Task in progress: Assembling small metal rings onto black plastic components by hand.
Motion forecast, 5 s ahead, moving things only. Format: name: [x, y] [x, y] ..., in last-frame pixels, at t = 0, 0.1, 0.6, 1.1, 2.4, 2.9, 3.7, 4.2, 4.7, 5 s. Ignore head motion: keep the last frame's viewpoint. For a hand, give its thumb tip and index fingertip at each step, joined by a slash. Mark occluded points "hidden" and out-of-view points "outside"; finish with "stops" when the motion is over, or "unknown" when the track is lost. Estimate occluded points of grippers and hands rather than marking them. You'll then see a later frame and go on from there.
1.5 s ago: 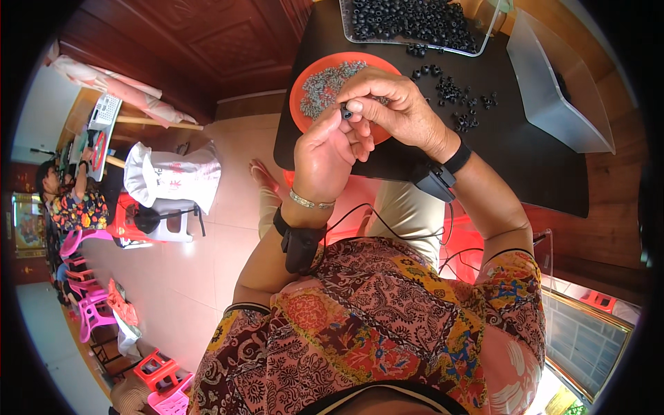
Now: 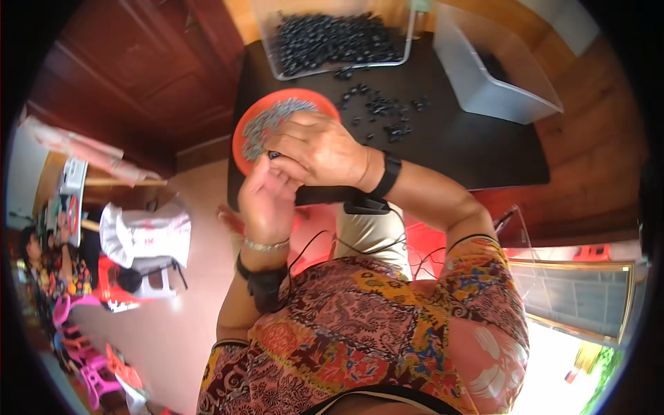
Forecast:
orange plate of small metal rings: [282, 130] [282, 130] [282, 130] [282, 130] [282, 130] [282, 130] [277, 144] [264, 157] [276, 138] [281, 124]
left hand: [264, 160]/[285, 154] [256, 158]/[276, 149] [249, 161]/[267, 156] [297, 198]/[352, 220] [564, 208]/[556, 253] [234, 158]/[256, 163] [219, 174]/[232, 168] [203, 195]/[220, 187] [226, 173]/[238, 165] [230, 157]/[239, 146]
right hand: [281, 160]/[278, 147] [299, 120]/[302, 104] [435, 33]/[436, 23] [362, 81]/[359, 73] [322, 91]/[316, 86] [325, 96]/[317, 93] [351, 87]/[344, 81] [325, 119]/[320, 112] [337, 104]/[332, 104] [338, 99]/[335, 98]

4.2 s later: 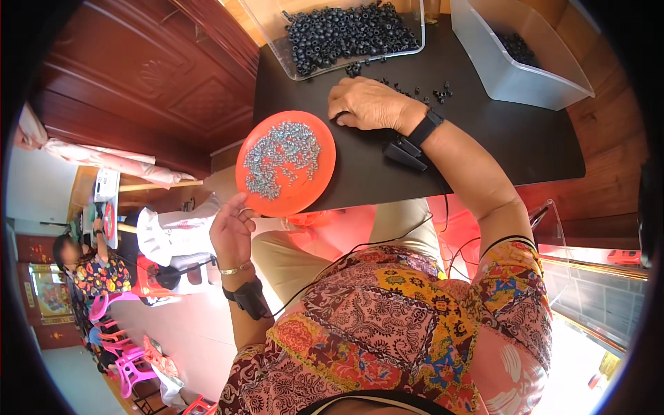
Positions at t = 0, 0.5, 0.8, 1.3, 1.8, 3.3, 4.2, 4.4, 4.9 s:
orange plate of small metal rings: [285, 163] [295, 143] [298, 129] stops
left hand: [226, 205]/[243, 196] [247, 183]/[259, 173] [248, 168]/[257, 155] [276, 68]/[294, 65] [305, 71]/[318, 72] [320, 78]/[338, 79] stops
right hand: [342, 120]/[336, 113] [353, 103]/[349, 104] [353, 97]/[350, 97] [363, 71]/[359, 68] [370, 85]/[359, 78] [335, 92]/[333, 71] [333, 89]/[327, 67] stops

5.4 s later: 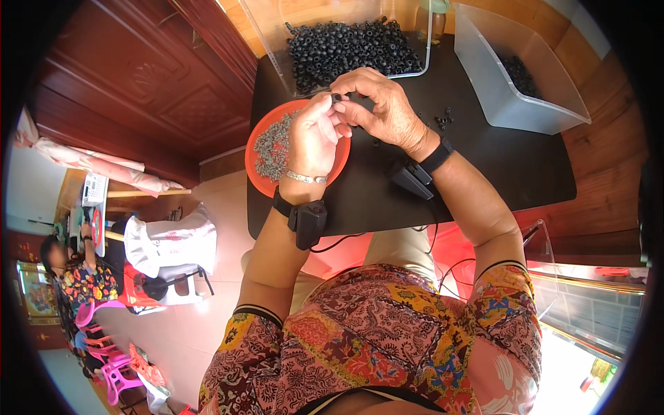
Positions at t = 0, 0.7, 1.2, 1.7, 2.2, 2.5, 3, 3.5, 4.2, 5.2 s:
black plastic component: [336, 98] [331, 95] [249, 176] [260, 178] [261, 185] [263, 187] [269, 180] [296, 143] [340, 90] [332, 89]
small metal ring: hidden hidden hidden hidden hidden hidden [294, 128] [330, 72] [336, 80] hidden
left hand: [322, 96]/[338, 97] [321, 95]/[334, 95] [241, 181]/[256, 177] [253, 182]/[267, 178] [254, 190]/[269, 186] [257, 192]/[271, 188] [263, 182]/[275, 179] [310, 73]/[328, 76] [328, 88]/[346, 95] [321, 89]/[336, 92]
right hand: [341, 107]/[340, 93] [338, 101]/[333, 89] [331, 108]/[326, 104] [300, 139]/[288, 138] [309, 155]/[299, 153] [314, 167]/[309, 164] [302, 130]/[297, 126] [338, 70]/[333, 61] [342, 82]/[339, 72] [334, 97]/[331, 86]

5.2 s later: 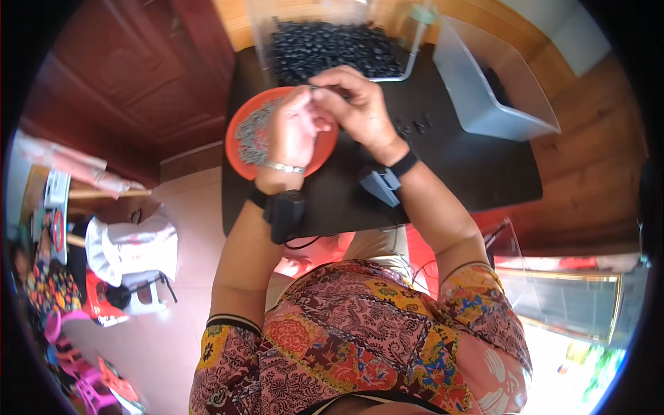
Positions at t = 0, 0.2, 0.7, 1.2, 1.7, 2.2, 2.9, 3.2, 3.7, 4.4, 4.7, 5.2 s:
right hand: [317, 96]/[314, 85] [313, 93]/[311, 84] [312, 88]/[309, 91] [310, 91]/[310, 83] [313, 98]/[315, 84] [313, 94]/[314, 87] [320, 81]/[315, 85] [316, 83]/[314, 85] [318, 83]/[314, 86] [309, 100]/[305, 90] [312, 95]/[307, 87] [331, 73]/[324, 70]

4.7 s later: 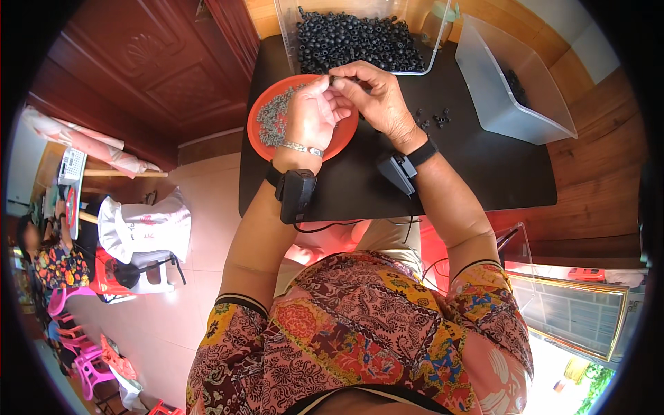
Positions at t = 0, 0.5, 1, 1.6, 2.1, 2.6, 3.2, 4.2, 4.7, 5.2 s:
right hand: [340, 83]/[335, 75] [359, 64]/[352, 61] [359, 66]/[351, 59] [350, 74]/[346, 69] [342, 82]/[342, 71] [340, 87]/[338, 72] [341, 89]/[340, 74] [338, 88]/[341, 76] [344, 81]/[342, 73] [347, 76]/[344, 73]

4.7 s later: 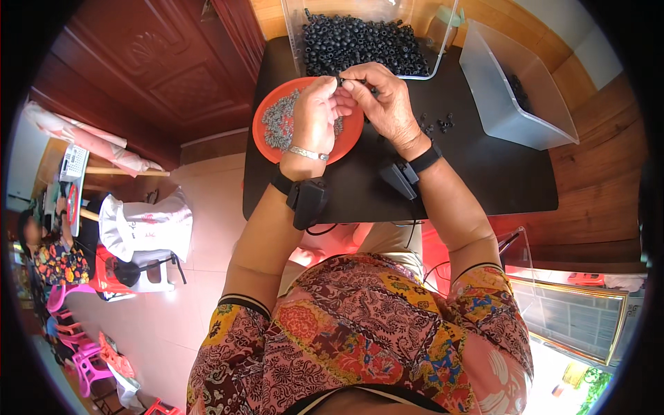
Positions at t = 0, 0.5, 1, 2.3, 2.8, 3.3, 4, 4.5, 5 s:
black plastic component: [340, 81] [344, 82] [342, 82] hidden hidden [494, 122] hidden hidden hidden
right hand: [348, 84]/[347, 77] [351, 80]/[348, 76] [343, 92]/[349, 77] [348, 85]/[344, 80] [337, 91]/[334, 78] [496, 132]/[500, 121] [539, 158]/[541, 156] [536, 159]/[539, 153] [536, 151]/[537, 151]

